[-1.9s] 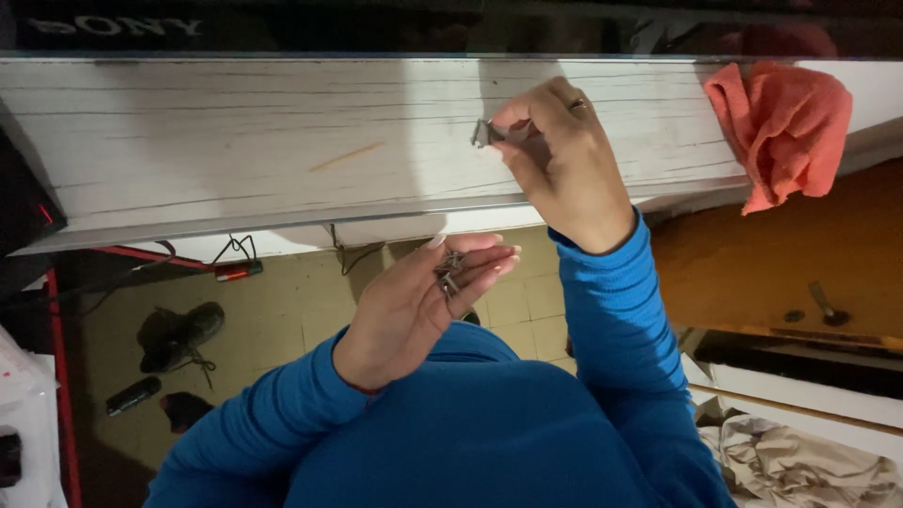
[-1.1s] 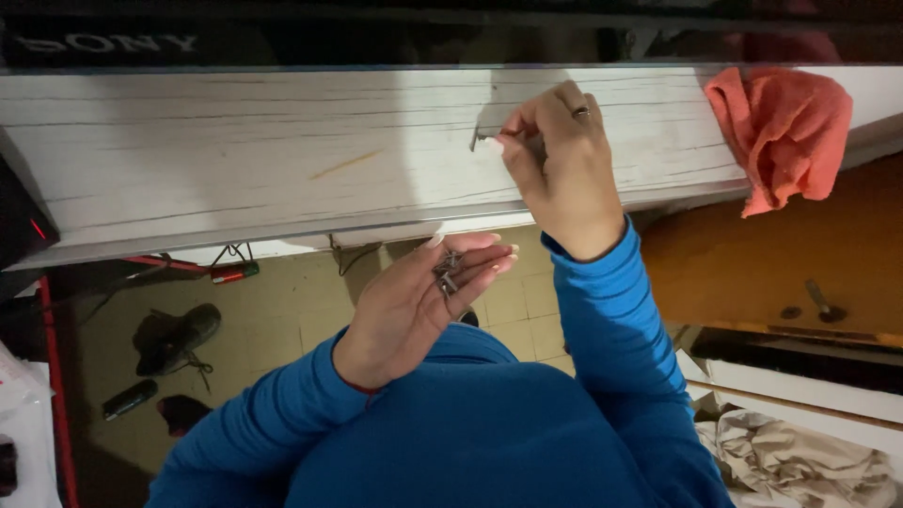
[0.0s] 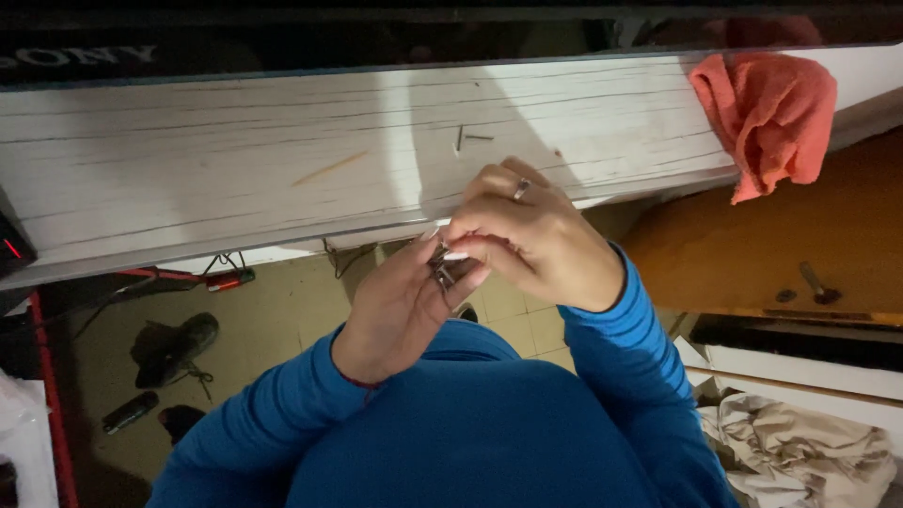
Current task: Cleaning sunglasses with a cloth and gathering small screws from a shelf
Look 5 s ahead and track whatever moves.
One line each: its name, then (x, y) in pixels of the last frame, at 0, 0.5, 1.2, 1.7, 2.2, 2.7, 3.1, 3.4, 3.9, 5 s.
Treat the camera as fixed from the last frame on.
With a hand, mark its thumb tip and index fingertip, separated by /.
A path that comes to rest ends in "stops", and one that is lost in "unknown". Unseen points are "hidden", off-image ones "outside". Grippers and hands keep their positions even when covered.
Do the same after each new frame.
bunch of small metal screws: (442, 268) (448, 258) (443, 261) (438, 262) (433, 261) (433, 259) (431, 261) (429, 265) (445, 282) (440, 347)
small metal screw: (460, 138) (460, 138) (460, 138) (477, 126) hidden hidden hidden hidden hidden hidden
left hand: (431, 239)/(464, 224) (432, 228)/(491, 230) (428, 229)/(485, 229) (422, 231)/(481, 231) (420, 229)/(480, 231) (417, 226)/(479, 228) (425, 234)/(459, 221) (418, 241)/(450, 226) (437, 252)/(468, 249) (416, 322)/(449, 312)
right hand: (458, 242)/(448, 234) (488, 143)/(503, 128) (454, 146)/(460, 119) (482, 105)/(501, 116) (476, 120)/(494, 124) (482, 111)/(499, 116) (440, 237)/(448, 233) (432, 243)/(445, 245) (455, 264)/(463, 268) (439, 332)/(440, 326)

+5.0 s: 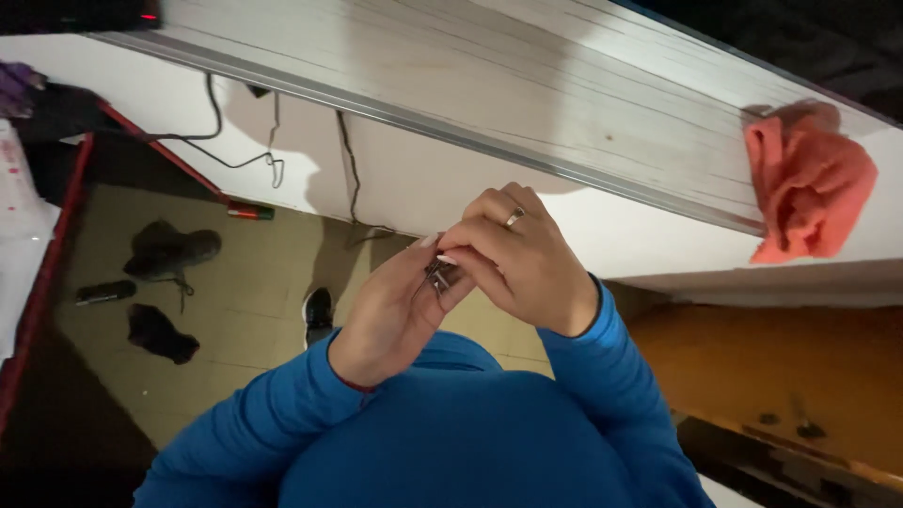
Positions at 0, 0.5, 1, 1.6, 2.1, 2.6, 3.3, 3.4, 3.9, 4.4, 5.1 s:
bunch of small metal screws: (439, 272) (277, 178) (207, 117) (216, 117) (206, 112) (215, 119) (219, 128) (224, 131) (230, 140) (160, 136) (87, 170)
left hand: (427, 240)/(460, 245) (262, 140)/(310, 143) (197, 67)/(284, 100) (206, 71)/(288, 104) (199, 69)/(270, 96) (208, 72)/(284, 106) (210, 79)/(289, 112) (213, 84)/(291, 116) (221, 105)/(268, 122) (163, 100)/(192, 115) (72, 121)/(95, 153)
right hand: (447, 249)/(449, 245) (297, 107)/(290, 97) outside (294, 0)/outside outside (346, 1)/(354, 7) (335, 12)/(344, 17) (333, 4)/(339, 9) (221, 101)/(225, 99) (140, 86)/(138, 79) (23, 133)/(17, 124)

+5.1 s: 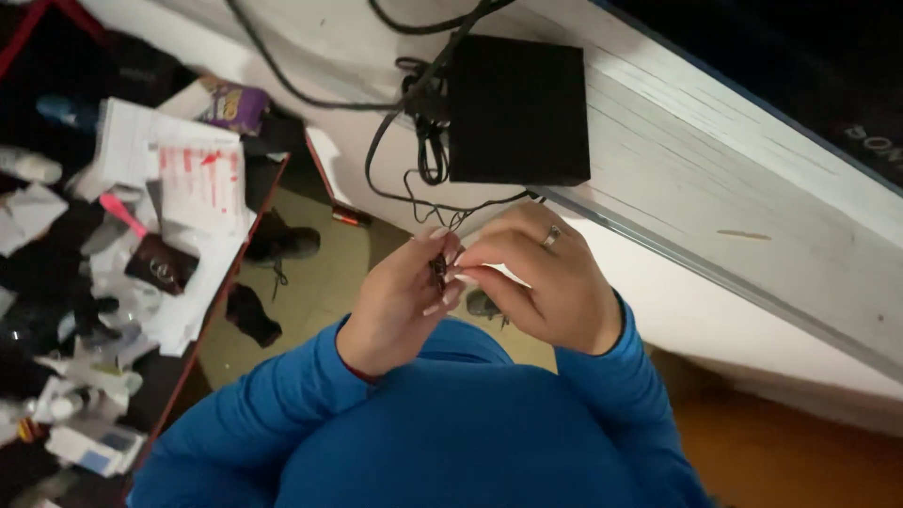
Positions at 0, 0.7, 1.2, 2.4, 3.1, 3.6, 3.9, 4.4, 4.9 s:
bunch of small metal screws: (439, 270) (430, 367) (342, 436) hidden hidden hidden hidden hidden hidden
left hand: (437, 229)/(448, 257) (402, 338)/(430, 348) (310, 431)/(327, 419) outside outside outside outside outside outside
right hand: (466, 266)/(463, 259) (443, 407)/(406, 370) (345, 499)/outside outside outside outside outside outside (24, 507)/outside

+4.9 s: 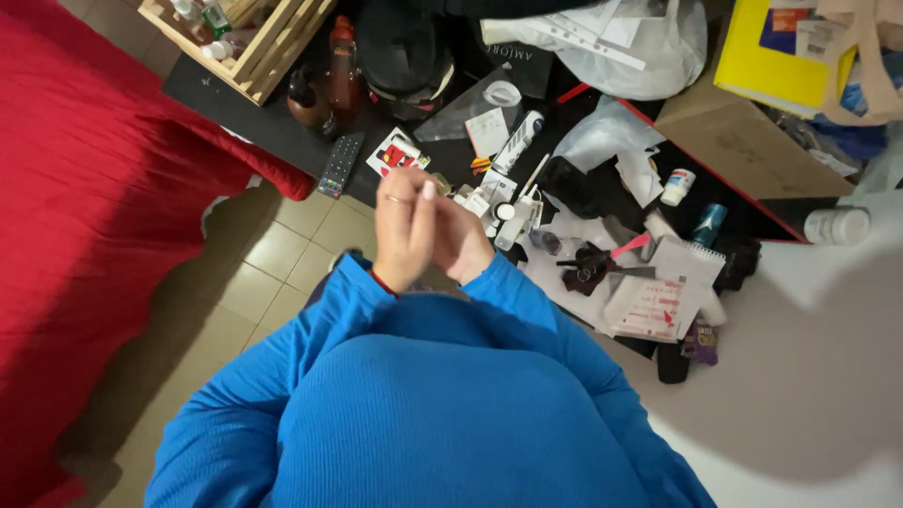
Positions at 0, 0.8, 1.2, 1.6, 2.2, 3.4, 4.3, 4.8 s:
left hand: (426, 188)/(435, 188) (367, 184)/(387, 179) (371, 191)/(391, 179) (366, 197)/(386, 184) (366, 195)/(389, 183) (379, 254)/(386, 256) outside outside
right hand: (435, 192)/(422, 193) (385, 182)/(386, 179) (394, 183)/(399, 177) (398, 186)/(404, 177) (403, 186)/(408, 164) (405, 243)/(410, 226) outside outside

